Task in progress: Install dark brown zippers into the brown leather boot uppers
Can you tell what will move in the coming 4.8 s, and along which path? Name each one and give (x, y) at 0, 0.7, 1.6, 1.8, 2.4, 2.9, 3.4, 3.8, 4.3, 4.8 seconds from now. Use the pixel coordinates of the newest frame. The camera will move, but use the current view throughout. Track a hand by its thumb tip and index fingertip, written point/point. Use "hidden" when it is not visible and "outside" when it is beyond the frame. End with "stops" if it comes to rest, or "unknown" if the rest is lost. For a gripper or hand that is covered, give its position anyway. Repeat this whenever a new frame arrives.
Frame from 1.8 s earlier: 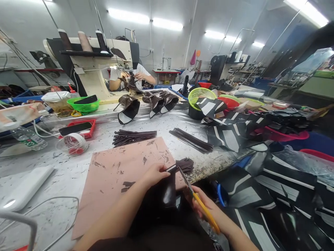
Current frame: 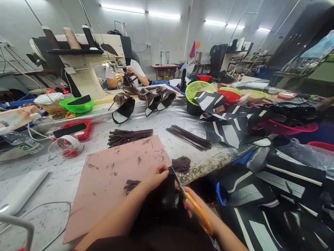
scissors with yellow and green handles: (189, 200) (191, 194) (203, 153) (201, 160) stops
brown leather boot upper with zipper and strap: (163, 194) (164, 189) (157, 192) (156, 200) (153, 218) (154, 222) (153, 223) (149, 223) (142, 230) (91, 138)
left hand: (169, 172)/(168, 175) (170, 168)/(169, 171) (159, 175)/(157, 167) (158, 179)/(157, 169) (154, 189)/(152, 180) (154, 194)/(153, 185) (154, 194)/(153, 187) (152, 196)/(153, 186) (131, 234)/(140, 205) (19, 177)/(34, 168)
right hand: (186, 200)/(177, 190) (187, 183)/(181, 188) (185, 157)/(183, 154) (162, 172)/(160, 174) (160, 183)/(156, 186) (159, 188)/(156, 189) (161, 190)/(155, 192) (192, 181)/(192, 186) (166, 215)/(169, 222) (113, 141)/(122, 143)

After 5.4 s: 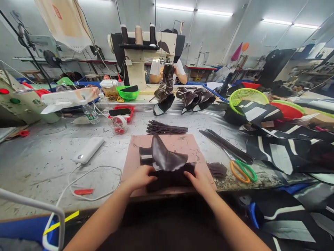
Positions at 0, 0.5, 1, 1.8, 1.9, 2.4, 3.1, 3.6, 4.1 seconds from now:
brown leather boot upper with zipper and strap: (167, 166) (166, 161) (168, 161) (169, 173) (169, 173) (169, 174) (171, 173) (173, 171) (169, 169)
left hand: (155, 179)/(156, 179) (154, 181)/(153, 181) (152, 164)/(157, 163) (150, 198)/(150, 191) (151, 198)/(151, 191) (151, 198)/(152, 194) (156, 201)/(156, 190) (161, 207)/(160, 188) (166, 198)/(165, 181)
right hand: (185, 171)/(188, 175) (155, 172)/(158, 177) (159, 159)/(157, 169) (149, 176)/(152, 180) (150, 176)/(152, 178) (150, 175)/(152, 174) (155, 174)/(156, 177) unknown

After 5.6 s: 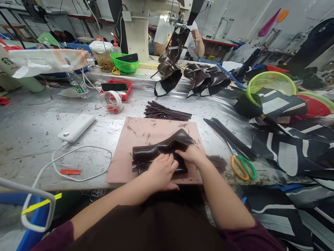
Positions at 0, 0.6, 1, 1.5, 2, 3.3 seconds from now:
thin marking pen: hidden hidden hidden hidden (221, 143) (171, 159)
left hand: (178, 189)/(175, 162) (182, 186)/(177, 161) (180, 183)/(176, 162) (178, 181)/(175, 162) (154, 186)/(155, 171) (154, 195)/(156, 173)

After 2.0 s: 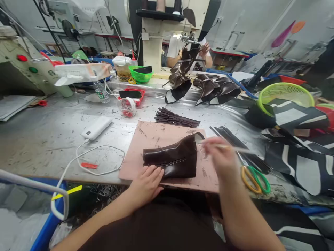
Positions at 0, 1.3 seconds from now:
thin marking pen: (230, 148) (180, 161)
left hand: (162, 186)/(164, 172) (162, 195)/(164, 173)
right hand: (206, 144)/(202, 143) (170, 161)/(170, 166)

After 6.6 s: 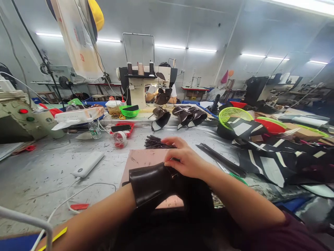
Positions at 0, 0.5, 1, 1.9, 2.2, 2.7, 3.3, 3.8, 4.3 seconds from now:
brown leather boot upper with zipper and strap: (170, 185) (176, 193) (185, 162) (163, 119) stops
dark brown zipper: hidden hidden hidden hidden hidden (178, 131) (182, 163) (211, 169) (164, 194)
dark brown zipper: hidden hidden hidden hidden hidden hidden (169, 148) (143, 143) (138, 147)
right hand: (168, 161)/(168, 164) (168, 147)/(169, 149) (191, 144)/(188, 140) (160, 142)/(158, 142) (160, 140)/(159, 142) (182, 127)/(183, 129) (190, 147)/(189, 150) (214, 152)/(219, 152) (170, 188)/(158, 185)

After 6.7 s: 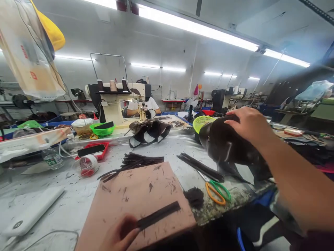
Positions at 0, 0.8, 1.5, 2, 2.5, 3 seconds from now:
dark brown zipper: (157, 216) (150, 229) (150, 229) (150, 229) (150, 227) (153, 226)
brown leather boot upper: (230, 143) outside outside outside outside outside
left hand: (145, 232)/(144, 225) outside/(130, 242) unknown
right hand: (226, 120)/(227, 116) outside/(179, 247) outside outside (142, 241)/(147, 246) (142, 243)/(148, 246)

